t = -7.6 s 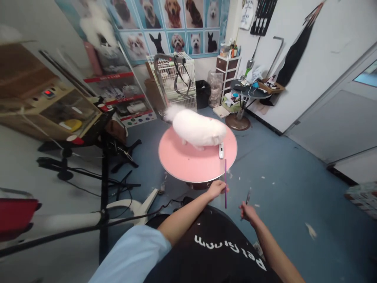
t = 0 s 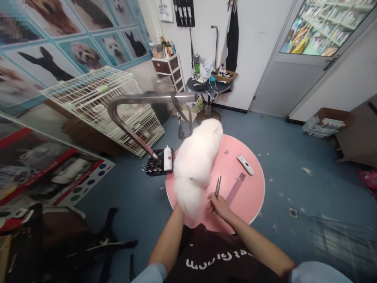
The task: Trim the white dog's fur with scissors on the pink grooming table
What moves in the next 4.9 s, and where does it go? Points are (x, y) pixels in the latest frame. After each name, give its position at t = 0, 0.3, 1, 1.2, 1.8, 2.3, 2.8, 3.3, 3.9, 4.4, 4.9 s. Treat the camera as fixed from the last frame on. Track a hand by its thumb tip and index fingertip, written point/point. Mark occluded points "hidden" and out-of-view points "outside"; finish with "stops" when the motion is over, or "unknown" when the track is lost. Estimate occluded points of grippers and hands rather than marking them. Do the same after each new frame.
metal grooming scissors: (218, 187) (212, 181) (215, 173) (216, 170) (220, 165) (218, 160) (214, 163) (213, 171) (214, 171) (214, 166) (216, 166)
right hand: (205, 199)/(206, 204) (205, 193)/(207, 189) (209, 185)/(210, 179) (213, 182)/(214, 178) (218, 178)/(219, 174) (219, 175)/(220, 171) (218, 176)/(219, 173) (211, 183)/(212, 179) (211, 180)/(212, 176) (213, 178)/(214, 174) (214, 176)/(215, 173)

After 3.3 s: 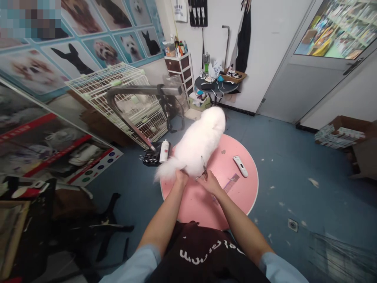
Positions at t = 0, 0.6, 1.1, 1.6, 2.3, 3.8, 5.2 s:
metal grooming scissors: (204, 168) (206, 169) (207, 164) (208, 163) (209, 161) (212, 155) (212, 153)
left hand: (181, 161)/(183, 156) (183, 163)/(183, 157) (182, 163)/(182, 157) (183, 162)/(184, 157) (182, 163)/(185, 158) (174, 170)/(174, 164) unknown
right hand: (200, 179)/(203, 176) (201, 177)/(203, 173) (204, 175)/(205, 172) (204, 173)/(206, 170) (205, 172)/(208, 169) (209, 163)/(211, 161) (206, 159)/(208, 156)

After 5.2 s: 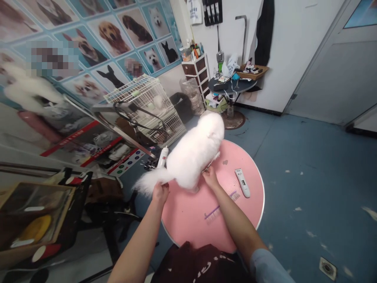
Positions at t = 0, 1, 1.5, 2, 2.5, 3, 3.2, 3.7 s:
metal grooming scissors: (209, 164) (211, 163) (193, 184) (193, 184) (205, 170) (212, 164) stops
right hand: (202, 171)/(205, 167) (205, 171)/(208, 167) (196, 178)/(196, 178) (197, 178)/(196, 178) (200, 173)/(202, 171) (205, 171)/(208, 168) (207, 170)/(209, 167) (207, 169)/(210, 165)

